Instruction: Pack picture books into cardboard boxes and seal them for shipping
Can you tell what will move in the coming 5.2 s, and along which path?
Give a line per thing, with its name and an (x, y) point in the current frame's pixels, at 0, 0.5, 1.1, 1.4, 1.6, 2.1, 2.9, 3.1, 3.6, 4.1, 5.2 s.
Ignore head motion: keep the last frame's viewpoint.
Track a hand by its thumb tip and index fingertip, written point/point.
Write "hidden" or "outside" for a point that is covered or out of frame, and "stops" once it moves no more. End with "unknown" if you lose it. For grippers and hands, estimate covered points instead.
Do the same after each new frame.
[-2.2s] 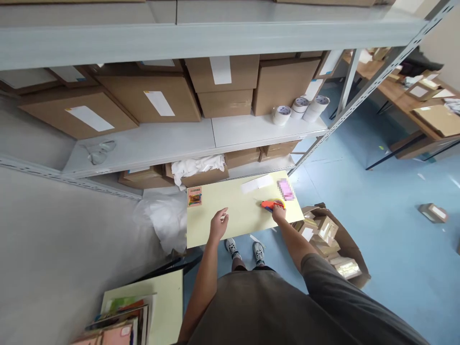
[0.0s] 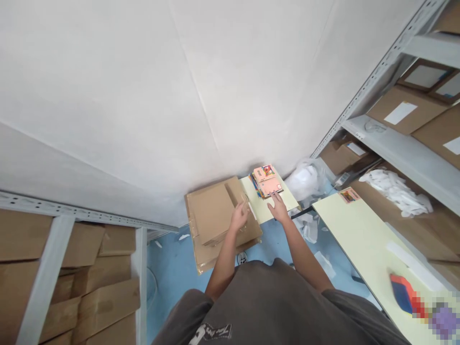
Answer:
white foam wrapping sheet: hidden hidden hidden hidden hidden (308, 173) (317, 157) (336, 165) (366, 210) (361, 225) (348, 217)
left hand: (248, 209)/(247, 201) (272, 192)/(271, 185) (303, 175)/(298, 169) (304, 172)/(300, 166) (304, 169)/(304, 166) (306, 168)/(306, 166) (313, 158)/(311, 160) (329, 167)/(326, 169) (363, 209)/(359, 208) unknown
right hand: (268, 203)/(269, 192) (295, 193)/(295, 184) (317, 183)/(318, 177) (312, 177)/(314, 172) (308, 173)/(310, 168) (309, 174)/(311, 171) (318, 163)/(316, 162) (339, 169)/(336, 170) (367, 214)/(362, 216) (385, 253)/(373, 249) (348, 229)/(357, 230)

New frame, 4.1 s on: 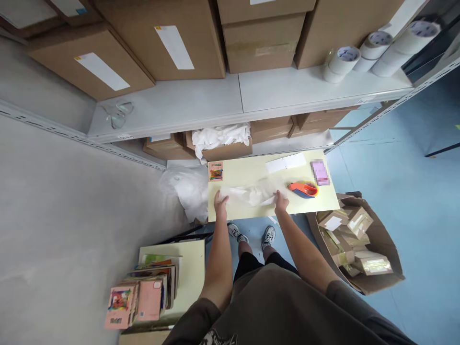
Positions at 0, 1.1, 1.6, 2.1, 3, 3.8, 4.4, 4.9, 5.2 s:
small pink picture book: (216, 172) (216, 172) (214, 172) (218, 181) (227, 198) (223, 199) (241, 195) (237, 195) (232, 191)
white foam wrapping sheet: (250, 196) (241, 197) (244, 197) (244, 197) (247, 198) (245, 199) (253, 197) (249, 195) (242, 196)
right hand: (278, 190)/(274, 193) (252, 200)/(256, 189) (218, 182)/(218, 176) (208, 183)/(210, 174) (234, 204)/(234, 196) (224, 206)/(223, 199) (252, 203)/(254, 195) (245, 199)/(246, 195) (241, 197)/(241, 195)

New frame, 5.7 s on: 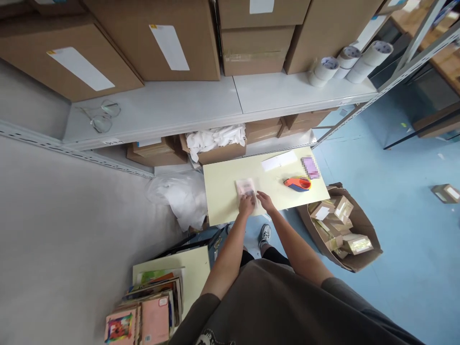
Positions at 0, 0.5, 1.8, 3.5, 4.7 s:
small pink picture book: (246, 190) (242, 191) (210, 176) (215, 179) (215, 179)
white foam wrapping sheet: (247, 193) (243, 193) (211, 178) (215, 180) (215, 180)
left hand: (252, 202)/(252, 197) (241, 198)/(239, 195) (209, 187)/(208, 181) outside outside
right hand: (255, 196)/(254, 193) (252, 196)/(250, 194) (216, 179)/(216, 176) outside outside

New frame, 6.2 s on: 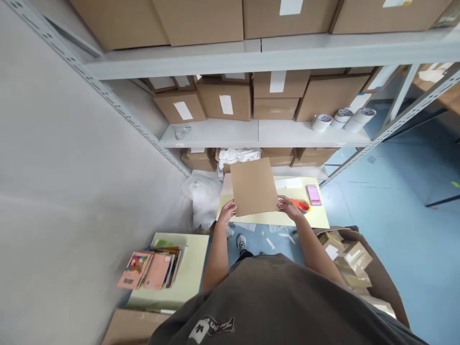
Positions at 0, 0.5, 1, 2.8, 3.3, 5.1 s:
left hand: (238, 207)/(236, 202) (242, 203)/(239, 201) (246, 203)/(244, 202) (242, 184)/(231, 179) (243, 187)/(231, 179) (243, 198)/(244, 199)
right hand: (278, 207)/(277, 199) (267, 204)/(268, 202) (266, 215)/(264, 203) (272, 191)/(278, 189) (273, 193)/(275, 187) (269, 175)/(270, 181)

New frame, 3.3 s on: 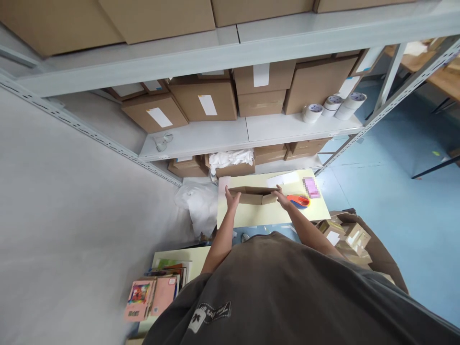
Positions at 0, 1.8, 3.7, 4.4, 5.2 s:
left hand: (241, 192)/(226, 185) (243, 204)/(243, 206) (248, 178)/(245, 178) (249, 210)/(255, 205) (245, 195)/(242, 188)
right hand: (272, 193)/(273, 186) (265, 175)/(267, 181) (269, 183)/(269, 184) stops

